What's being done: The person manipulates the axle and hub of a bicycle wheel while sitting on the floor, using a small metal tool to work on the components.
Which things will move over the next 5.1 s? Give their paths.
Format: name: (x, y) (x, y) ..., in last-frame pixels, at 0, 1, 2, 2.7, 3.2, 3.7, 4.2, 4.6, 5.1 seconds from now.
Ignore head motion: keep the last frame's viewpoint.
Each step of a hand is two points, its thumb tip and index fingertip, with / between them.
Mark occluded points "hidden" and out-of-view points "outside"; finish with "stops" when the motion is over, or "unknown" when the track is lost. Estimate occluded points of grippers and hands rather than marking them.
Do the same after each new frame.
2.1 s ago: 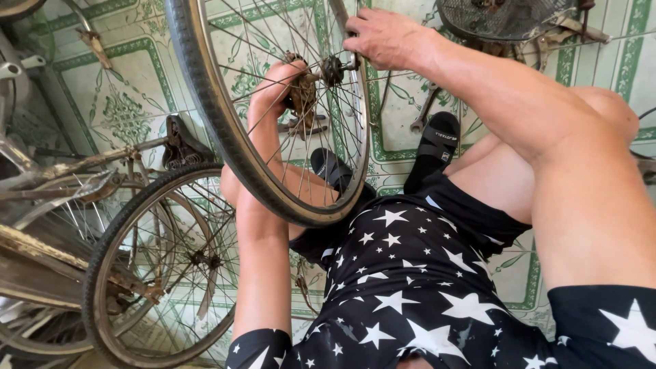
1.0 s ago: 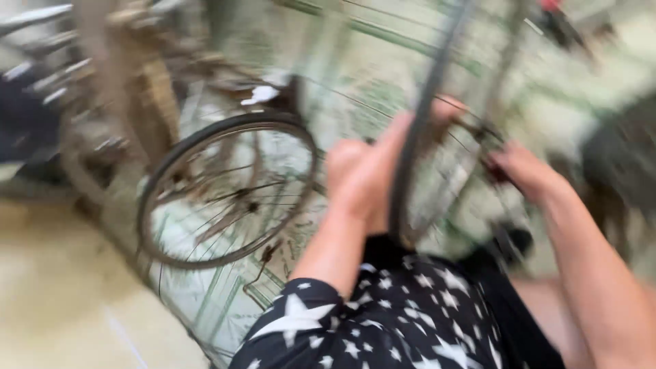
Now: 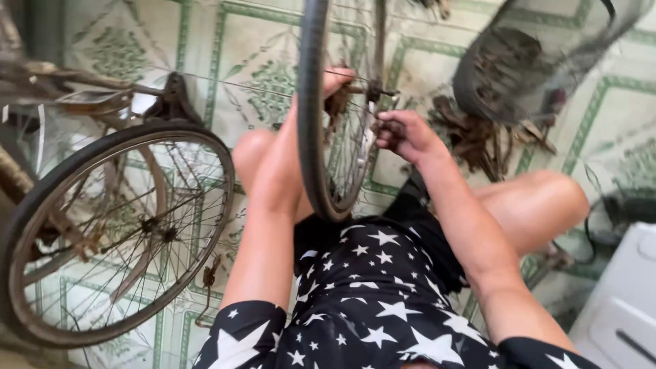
bicycle wheel with grey tyre: (357, 89) (359, 80) (354, 84) (340, 87) (333, 90) (332, 89) (334, 87) stops
metal socket wrench: (381, 123) (414, 63) (393, 98) (372, 121) (362, 120) (404, 107) (399, 61) (391, 69) (385, 91)
left hand: (355, 71)/(353, 75) (344, 73)/(350, 77) (341, 74)/(346, 79) (335, 73)/(338, 75) (335, 74)/(337, 76) (332, 73)/(333, 73) (331, 78)/(331, 76) (335, 85)/(337, 77) (332, 88)/(333, 77)
right hand: (383, 115)/(380, 118) (417, 79)/(399, 64) (397, 112)/(395, 111) (371, 100)/(366, 108) (368, 97)/(363, 105) (398, 97)/(395, 97) (400, 78)/(383, 64) (397, 88)/(386, 78) (386, 98)/(387, 94)

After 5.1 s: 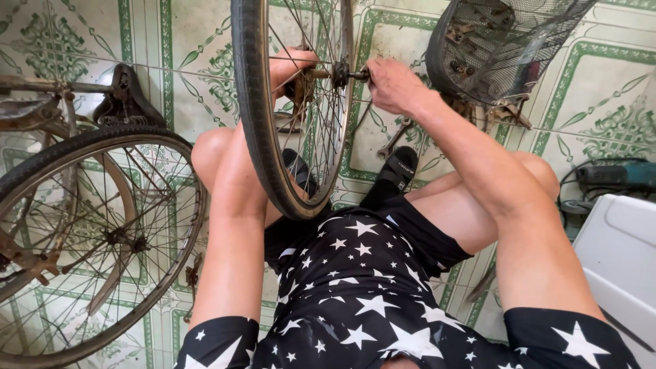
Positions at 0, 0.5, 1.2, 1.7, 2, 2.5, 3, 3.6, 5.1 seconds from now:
metal socket wrench: (369, 77) (361, 117) (357, 109) (397, 65) (394, 48) (377, 45) (374, 74) (362, 116) (395, 57)
left hand: (312, 73)/(313, 61) (317, 66)/(316, 60) (318, 63)/(315, 62) (318, 61)/(314, 64) (318, 57)/(314, 63) (321, 57)/(319, 63) (322, 58)/(324, 60) (320, 57)/(320, 63) (307, 58)/(321, 55)
right hand: (370, 85)/(371, 80) (358, 98)/(357, 107) (355, 88)/(350, 95) (388, 73)/(387, 70) (398, 63)/(379, 47) (384, 66)/(369, 57) (381, 89)/(380, 84) (361, 97)/(361, 104) (394, 67)/(388, 53)

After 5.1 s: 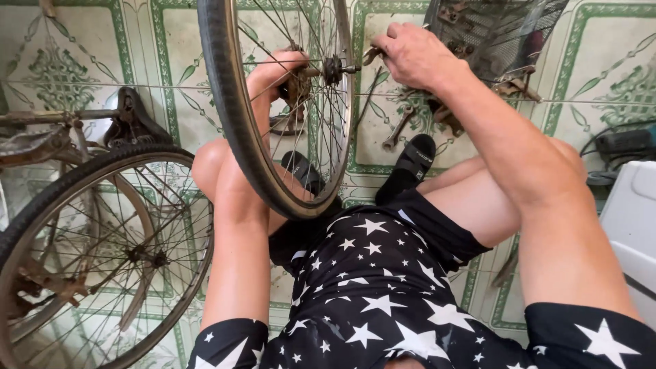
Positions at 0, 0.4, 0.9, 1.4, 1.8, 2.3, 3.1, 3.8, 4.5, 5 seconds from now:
metal socket wrench: (387, 45) (385, 40) (370, 107) (370, 106) (363, 105) (359, 92) (388, 74) (362, 47) (359, 74) (354, 105)
left hand: (296, 58)/(310, 54) (319, 51)/(319, 59) (316, 51)/(314, 60) (315, 51)/(313, 60) (307, 54)/(307, 55) (310, 52)/(310, 60) (303, 56)/(302, 65) (303, 55)/(303, 64) (307, 59)/(305, 68) (308, 58)/(306, 66)
right hand: (388, 55)/(380, 42) (389, 56)/(376, 47) (368, 95)/(372, 100) (361, 88)/(363, 94) (355, 86)/(357, 96) (348, 93)/(352, 98) (382, 69)/(381, 60) (376, 50)/(357, 38) (365, 92)/(365, 90) (346, 87)/(345, 96)

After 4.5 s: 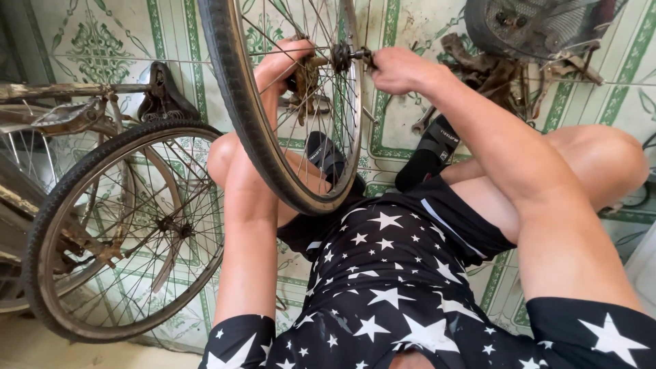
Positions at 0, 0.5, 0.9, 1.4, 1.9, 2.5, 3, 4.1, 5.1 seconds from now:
metal socket wrench: (370, 60) (363, 95) (360, 87) (388, 90) (389, 44) (380, 20) (371, 78) (359, 89) (370, 21)
left hand: (313, 47)/(312, 56) (315, 45)/(313, 53) (316, 40)/(317, 48) (310, 41)/(311, 48) (309, 40)/(309, 49) (296, 49)/(308, 51) (301, 51)/(311, 47) (318, 33)/(318, 42) (303, 31)/(307, 38)
right hand: (376, 79)/(377, 77) (355, 76)/(353, 86) (354, 69)/(351, 79) (381, 79)/(376, 82) (392, 50)/(386, 37) (387, 33)/(368, 25) (367, 79)/(371, 85) (357, 73)/(354, 82) (379, 31)/(361, 24)

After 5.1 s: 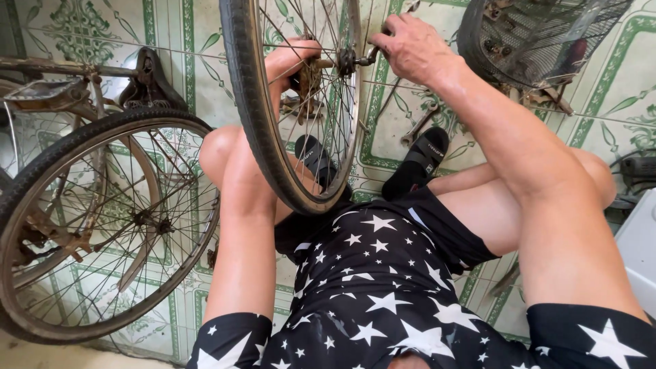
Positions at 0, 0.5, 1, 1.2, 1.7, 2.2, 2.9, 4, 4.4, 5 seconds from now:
bicycle wheel with grey tyre: (322, 63) (332, 53) (334, 45) (330, 52) (325, 53) (324, 61) (336, 58) (332, 69) (333, 65) (344, 74)
metal socket wrench: (383, 35) (377, 83) (384, 89) (375, 89) (379, 96) (404, 48) (386, 47) (367, 106) (403, 99) (437, 44)
left hand: (320, 35)/(321, 42) (320, 43)/(323, 43) (302, 43)/(316, 46) (327, 34)/(324, 48) (323, 36)/(322, 45) (322, 39)/(318, 51) (306, 53)/(332, 48) (305, 53)/(313, 57) (305, 54)/(310, 58) (301, 55)/(302, 60)
right hand: (391, 46)/(374, 37) (376, 81)/(378, 81) (374, 75)/(377, 81) (368, 77)/(370, 82) (375, 84)/(372, 88) (400, 57)/(394, 48) (383, 61)/(379, 59) (365, 87)/(359, 95) (401, 88)/(404, 83) (427, 47)/(428, 32)

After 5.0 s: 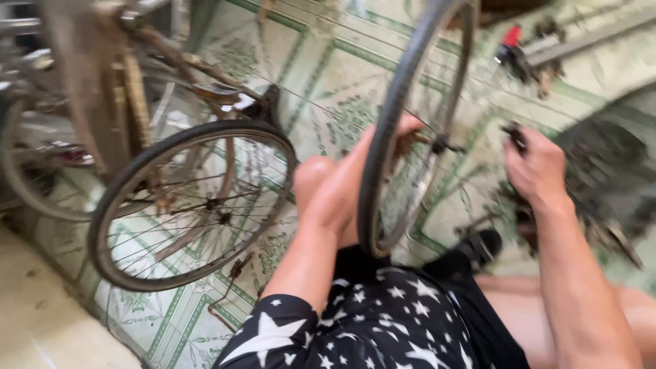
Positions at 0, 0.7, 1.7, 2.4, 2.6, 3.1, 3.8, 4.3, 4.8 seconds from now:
bicycle wheel with grey tyre: (422, 139) (403, 134) (419, 126) (419, 125) (412, 125) (406, 124) (408, 126) (417, 130) (429, 124)
metal socket wrench: (516, 137) (467, 120) (459, 131) (457, 173) (434, 166) (472, 160) (475, 131) (466, 121) (463, 127)
left hand: (392, 114)/(390, 118) (406, 119)/(403, 126) (397, 120)/(409, 123) (410, 112)/(406, 117) (410, 106)/(407, 111) (406, 110)/(403, 115) (413, 112)/(411, 116) (415, 122)/(409, 125) (416, 124)/(413, 127)
right hand: (506, 137)/(509, 126) (469, 133)/(453, 118) (461, 142)/(460, 142) (446, 154)/(444, 162) (438, 148)/(431, 156) (475, 149)/(477, 145) (478, 137)/(472, 123) (477, 129)/(463, 120) (475, 137)/(467, 131)

